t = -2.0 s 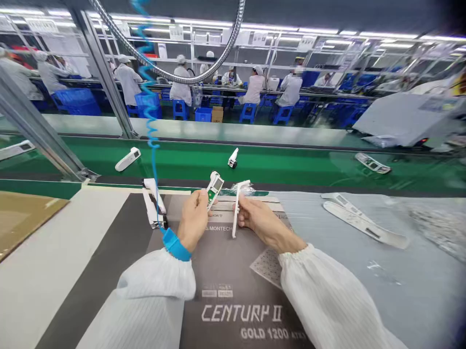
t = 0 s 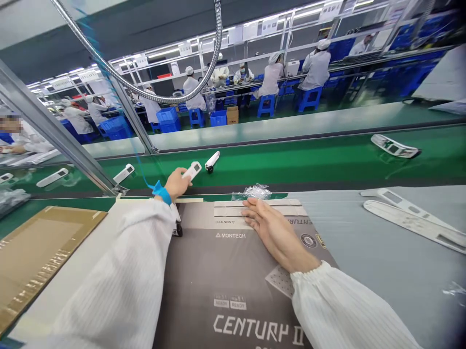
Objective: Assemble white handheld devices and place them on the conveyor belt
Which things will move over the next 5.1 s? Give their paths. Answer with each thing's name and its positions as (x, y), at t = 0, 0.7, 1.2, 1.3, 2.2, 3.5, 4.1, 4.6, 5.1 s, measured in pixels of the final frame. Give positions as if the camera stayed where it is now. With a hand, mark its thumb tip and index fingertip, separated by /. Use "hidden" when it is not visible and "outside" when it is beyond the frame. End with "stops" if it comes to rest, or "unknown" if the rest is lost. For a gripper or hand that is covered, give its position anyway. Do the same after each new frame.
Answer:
white handheld device body: (192, 172) (110, 182) stops
white handheld device body: (213, 161) (234, 160) (230, 226) (230, 221) (230, 217) (214, 200) (211, 199) (241, 211) (244, 210)
white plastic front cover: (192, 172) (110, 182) stops
white plastic front cover: (415, 226) (415, 226) (415, 226) (415, 226) (415, 226) (349, 201) (233, 214) (239, 217) (243, 215)
left hand: (190, 180)/(188, 174) (224, 172)/(220, 168) (233, 212)/(236, 212) unknown
right hand: (257, 198)/(249, 200) (268, 192)/(252, 200) (238, 217)/(244, 209) (241, 215)/(245, 206) (248, 211)/(248, 214) (352, 215)/(367, 224) (246, 216)/(247, 203) (248, 219)/(244, 203) (257, 200)/(247, 197)

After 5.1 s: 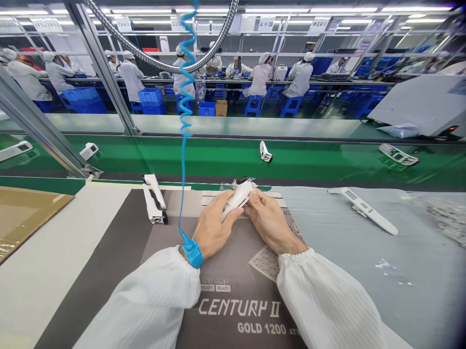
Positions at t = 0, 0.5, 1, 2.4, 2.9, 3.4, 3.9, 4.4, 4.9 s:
white handheld device body: (238, 198) (260, 215) (237, 201) (144, 157) stops
white handheld device body: (266, 152) (266, 152) (266, 152) hidden (229, 214) (228, 202) (207, 188) stops
white plastic front cover: (237, 203) (259, 220) (237, 204) (144, 157) stops
white plastic front cover: (368, 209) (368, 209) (368, 209) (368, 209) (368, 209) (368, 209) (368, 209) (360, 199) (266, 211)
left hand: (238, 208)/(239, 193) (258, 232)/(240, 220) (245, 205)/(239, 191) unknown
right hand: (250, 189)/(239, 186) (268, 186)/(259, 198) (240, 192)/(232, 199) (256, 184)/(247, 189) (238, 199)/(236, 192) (241, 198)/(240, 196) (252, 182)/(252, 186) (362, 207)/(362, 209) (267, 206)/(263, 210)

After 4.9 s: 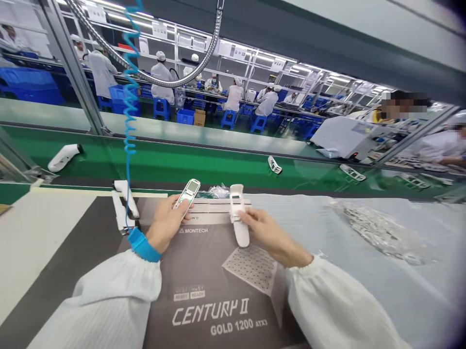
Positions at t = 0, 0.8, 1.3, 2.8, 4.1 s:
white handheld device body: (187, 195) (187, 194) (193, 197) (189, 190) (237, 218)
white plastic front cover: (239, 215) (224, 233) (223, 241) (207, 232) (237, 223)
left hand: (193, 199)/(192, 200) (189, 200)/(190, 200) (195, 204)/(195, 201) (184, 192)/(188, 193) (234, 236)/(222, 221)
right hand: (239, 211)/(236, 215) (220, 233)/(218, 223) (219, 236)/(215, 231) (212, 204)/(214, 210) (244, 192)/(236, 206)

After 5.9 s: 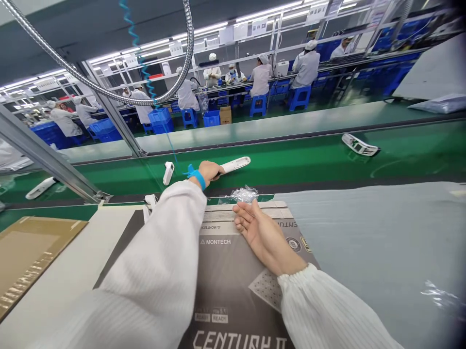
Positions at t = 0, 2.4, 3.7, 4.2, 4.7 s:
white handheld device body: (234, 165) hidden hidden (200, 203) (188, 201)

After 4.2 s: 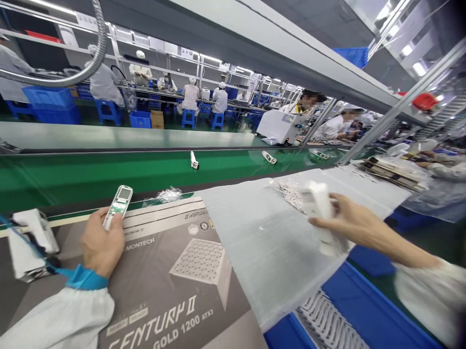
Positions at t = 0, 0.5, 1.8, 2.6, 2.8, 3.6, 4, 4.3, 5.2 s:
white handheld device body: (118, 206) (104, 205) (123, 210) (160, 210) (139, 213) (143, 213) (134, 225) (133, 225) outside
white handheld device body: (194, 160) (194, 160) (194, 160) (194, 160) (194, 160) (194, 160) (194, 160) (194, 160) (99, 166)
stack of white plastic covers: (323, 215) (223, 203) (233, 207) stops
white plastic front cover: hidden hidden (119, 219) (160, 214) (137, 218) (142, 216) (131, 226) (131, 225) outside
left hand: (121, 215)/(113, 209) (115, 211)/(111, 205) (141, 215)/(143, 205) (167, 225)/(160, 220) (158, 220)/(151, 203) (140, 209)/(146, 234) (145, 207)/(157, 229) (148, 209)/(157, 229) (112, 174)/(103, 173)
right hand: (298, 210)/(309, 189) (227, 214)/(229, 196) (143, 209)/(146, 213) (182, 189)/(170, 202) (160, 199)/(150, 206) (170, 196)/(158, 198) (157, 205)/(159, 195) (154, 206)/(158, 199) (153, 205)/(154, 203)

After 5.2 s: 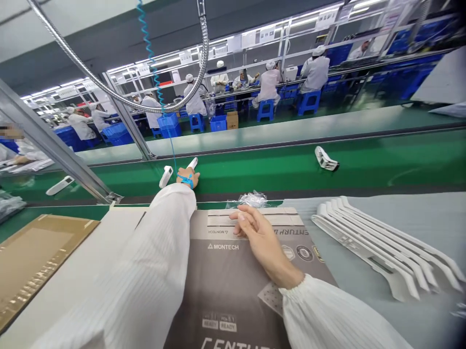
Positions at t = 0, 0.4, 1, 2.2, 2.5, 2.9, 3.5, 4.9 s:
white handheld device body: (191, 166) (255, 229) (224, 220) (208, 210) (192, 209) (199, 202) (257, 236) (229, 227)
white plastic front cover: (364, 254) (364, 254) (364, 254) (247, 241) (220, 239) (227, 218) (261, 239) (233, 230)
left hand: (200, 174)/(195, 173) (235, 214)/(235, 207) (225, 229)/(233, 220) (227, 217)/(222, 213) (211, 215)/(206, 213) (205, 207)/(207, 201) (262, 250)/(250, 231) (244, 231)/(237, 211)
right hand: (238, 212)/(237, 208) (249, 204)/(231, 216) (242, 217)/(243, 210) unknown

